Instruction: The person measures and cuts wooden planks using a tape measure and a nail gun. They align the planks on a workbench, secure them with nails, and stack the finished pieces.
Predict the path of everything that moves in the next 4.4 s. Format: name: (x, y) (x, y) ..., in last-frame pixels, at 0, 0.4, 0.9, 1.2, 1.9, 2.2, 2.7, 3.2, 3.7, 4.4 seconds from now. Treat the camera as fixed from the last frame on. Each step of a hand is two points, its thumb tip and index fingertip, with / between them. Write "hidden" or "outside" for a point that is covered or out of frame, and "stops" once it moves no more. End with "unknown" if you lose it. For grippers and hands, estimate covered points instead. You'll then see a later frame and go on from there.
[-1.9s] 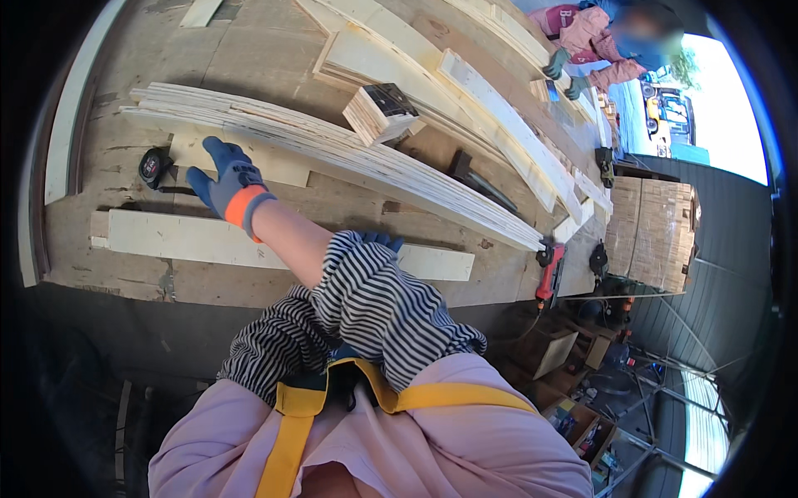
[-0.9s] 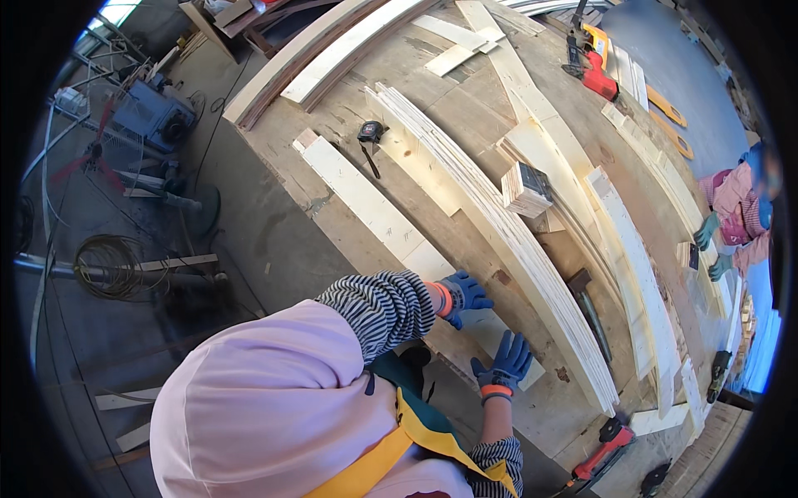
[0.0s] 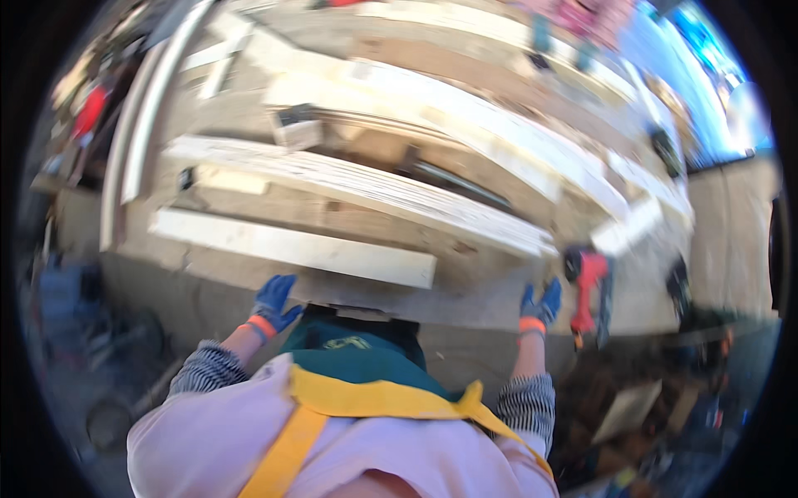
black tape measure with green blade: (187, 178) (187, 178) (195, 178) (195, 189) (203, 202) (224, 192) (274, 172) (423, 211) (561, 245) (557, 258)
left hand: (300, 310)/(293, 278) (280, 297)/(261, 275) (206, 178)/(189, 183) (194, 192)/(206, 187) (215, 207)/(221, 208) (181, 174)/(188, 180) (189, 148)/(184, 152) (183, 159)/(176, 157) (284, 169)/(274, 144) (294, 177)/(278, 149)
right hand: (528, 287)/(555, 279) (348, 201)/(344, 165) (288, 245)/(286, 219) (213, 204)/(202, 174) (207, 219)/(208, 189) (243, 213)/(250, 193) (266, 178)/(282, 169) (398, 210)/(408, 200) (555, 255)/(557, 258) (555, 257)/(558, 262)

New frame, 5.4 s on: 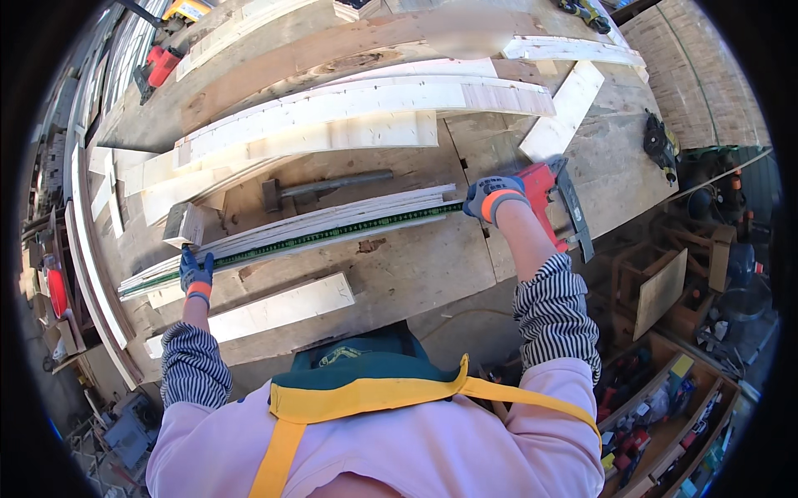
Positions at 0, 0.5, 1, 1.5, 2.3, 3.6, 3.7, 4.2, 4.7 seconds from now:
black tape measure with green blade: (474, 204) (483, 206) (268, 293) (181, 237) hidden (123, 202) stops
pale layered plywood plank: (249, 316) (249, 316) (249, 316) (249, 316) (247, 314) (267, 323) (267, 323) (268, 322) (266, 315)
left hand: (209, 256)/(184, 244) (223, 269)/(215, 261) (184, 282)/(184, 268) (157, 318)/(134, 312) (238, 340)/(221, 309) (224, 338)/(211, 315) stops
right hand: (471, 202)/(478, 201) (464, 222)/(467, 200) (260, 304)/(267, 284) (161, 258)/(166, 237) (301, 324)/(275, 291) (333, 314)/(326, 283) (329, 320)/(310, 287) (336, 314)/(309, 278) (334, 312)/(309, 276)

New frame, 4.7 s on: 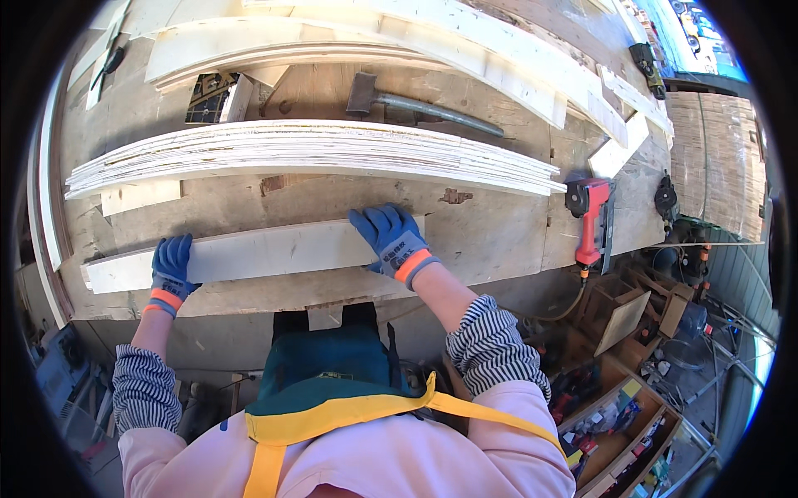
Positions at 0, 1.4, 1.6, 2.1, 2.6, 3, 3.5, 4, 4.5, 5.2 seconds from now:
black tape measure with green blade: (115, 60) (115, 60) (115, 60) (115, 60) (115, 60) (115, 60) (115, 60) (128, 53) (60, 141) (210, 337)
pale layered plywood plank: (254, 253) (251, 260) (247, 261) (204, 256) (202, 248) (202, 255) (180, 267) (175, 263) stops
left hand: (196, 269)/(188, 235) (210, 279)/(200, 240) (210, 278)/(198, 242) (223, 288)/(210, 236) (151, 273)/(142, 245) (153, 276)/(144, 252) (162, 244)/(140, 222) (160, 247)/(142, 224) (165, 245)/(143, 221) (204, 330)/(213, 317)
right hand: (367, 264)/(354, 212) (373, 278)/(366, 227) (317, 290)/(309, 234) (294, 273)/(280, 235) (314, 268)/(302, 228) (306, 270)/(293, 234) (253, 261)/(230, 217) (129, 66)/(135, 31) (59, 126)/(72, 111) (213, 346)/(200, 299)

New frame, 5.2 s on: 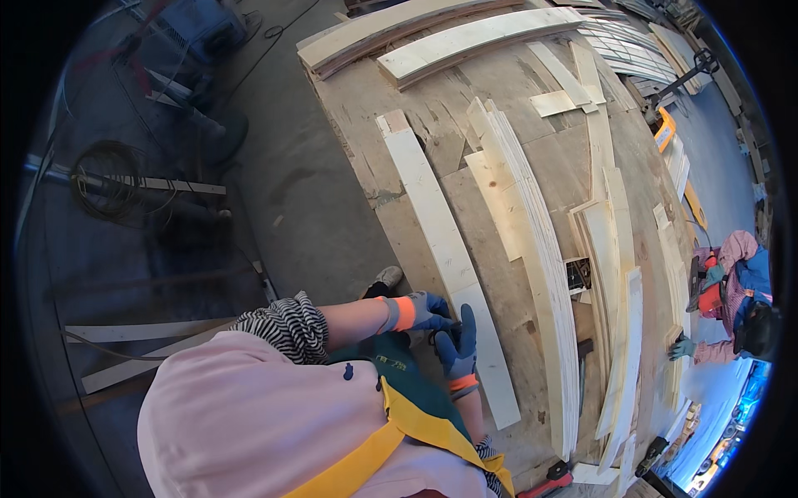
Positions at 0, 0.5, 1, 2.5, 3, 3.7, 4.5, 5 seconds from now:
black tape measure with green blade: (450, 334) (452, 372) (473, 315) (479, 322) (481, 323) (507, 384) (503, 383) (517, 444)
left hand: (450, 325)/(447, 320) (385, 135)/(384, 139) (449, 224)/(454, 190) (408, 140)/(382, 120) (407, 136)/(390, 116) (384, 117)/(369, 101) (509, 352)/(528, 343) (501, 342)/(520, 331)
right hand: (439, 335)/(460, 307) (451, 383)/(448, 385) (472, 328)/(469, 334) (481, 334)/(476, 340) (481, 337)/(477, 342) (496, 379)/(499, 393) (492, 378)/(497, 383) (507, 438)/(506, 443)

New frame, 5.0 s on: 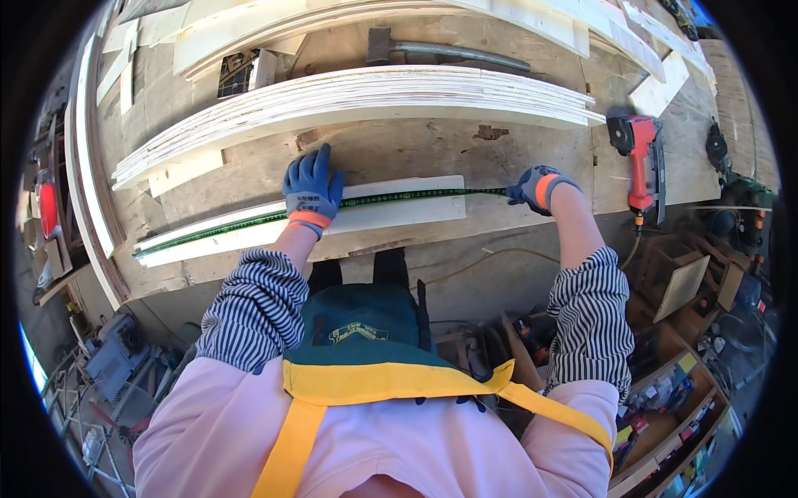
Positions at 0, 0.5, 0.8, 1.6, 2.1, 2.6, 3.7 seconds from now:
black tape measure with green blade: (520, 192) (512, 185) (512, 185) (398, 202) (296, 205) (188, 160) (133, 121)
left hand: (338, 174)/(326, 147) (333, 177)/(323, 148) (332, 177)/(322, 149) (346, 170)/(331, 147) (182, 213)/(183, 207) (161, 208)/(137, 189) (366, 241)/(359, 185)
right hand: (512, 194)/(526, 194) (504, 181)/(523, 181) (504, 181)/(524, 183) (393, 197)/(406, 195) (321, 202)/(326, 174) (182, 166)/(201, 132) (503, 241)/(523, 219)

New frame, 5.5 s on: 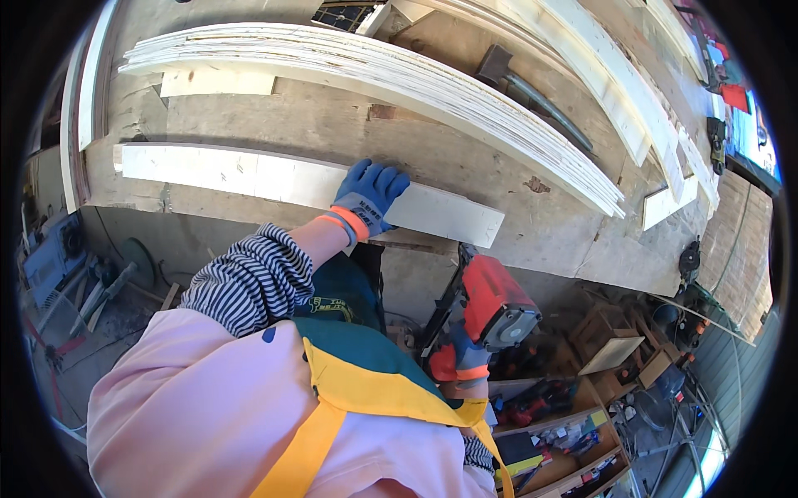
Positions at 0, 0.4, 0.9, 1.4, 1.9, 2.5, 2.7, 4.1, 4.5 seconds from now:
pale layered plywood plank: (308, 183) (308, 183) (308, 183) (308, 183) (308, 183) (304, 168) (301, 174) (244, 166) (203, 165)
red pneumatic nail gun: (480, 311) (476, 307) (480, 291) (477, 297) (458, 283) (415, 270) (417, 274) (287, 257) (208, 222)
left hand: (395, 215)/(404, 177) (395, 217)/(403, 177) (395, 215)/(402, 177) (396, 215)/(403, 177) (396, 219)/(414, 174) (271, 184)/(274, 144) (273, 190)/(280, 148) (216, 180)/(219, 141) (176, 188)/(179, 133)
right hand: (460, 322)/(461, 308) (451, 324)/(453, 305) (452, 310)/(450, 310) (446, 314)/(446, 309) (430, 298)/(432, 293) (389, 294)/(389, 301) (384, 302)/(388, 304) (276, 290)/(280, 290) (213, 254)/(214, 259)

